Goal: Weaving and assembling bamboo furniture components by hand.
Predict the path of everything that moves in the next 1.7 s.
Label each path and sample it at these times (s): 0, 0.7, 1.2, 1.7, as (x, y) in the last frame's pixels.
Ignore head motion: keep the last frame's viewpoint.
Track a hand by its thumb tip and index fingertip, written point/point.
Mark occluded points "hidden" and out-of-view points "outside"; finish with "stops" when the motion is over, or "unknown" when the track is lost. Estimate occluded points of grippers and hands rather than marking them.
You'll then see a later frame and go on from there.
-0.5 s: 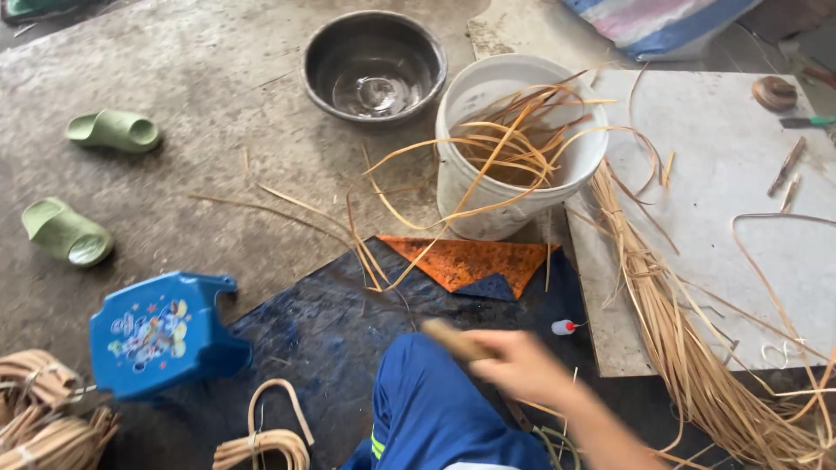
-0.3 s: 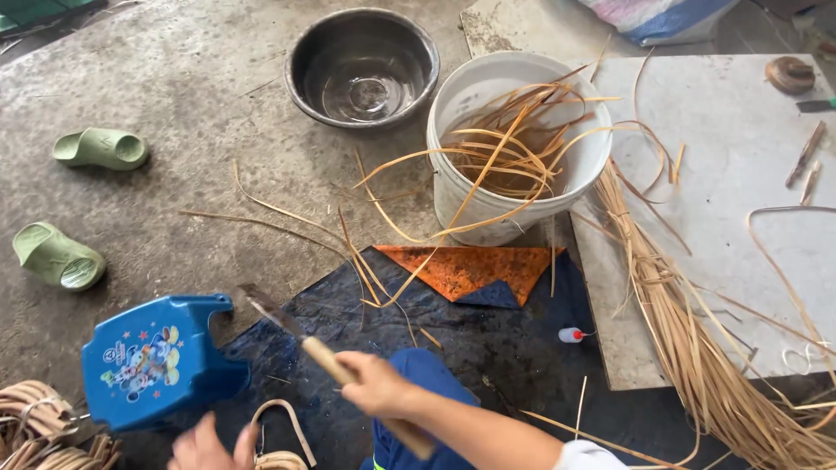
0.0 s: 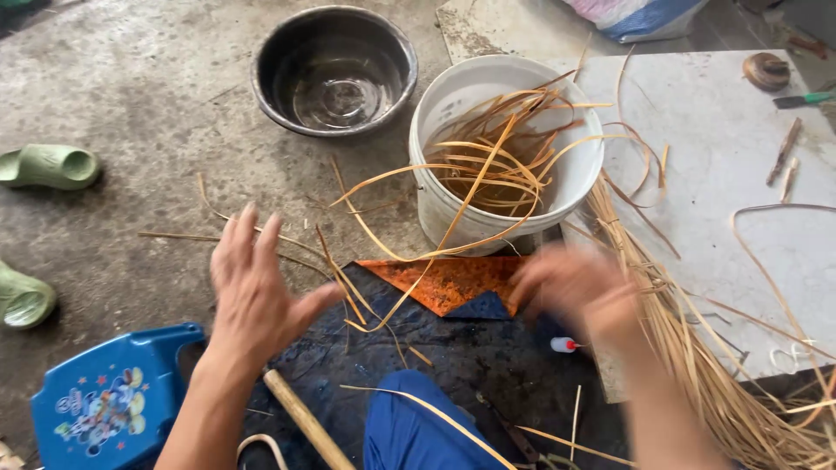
bunch of wet orange bamboo strips: (465, 198) (498, 234) (409, 228) (472, 139)
left hand: (342, 294)/(270, 217) (498, 266)/(496, 245) (358, 213)/(415, 224) (453, 221)/(437, 188)
right hand: (601, 275)/(543, 269) (495, 234)/(487, 233) (415, 339)/(433, 267) (501, 69)/(500, 48)

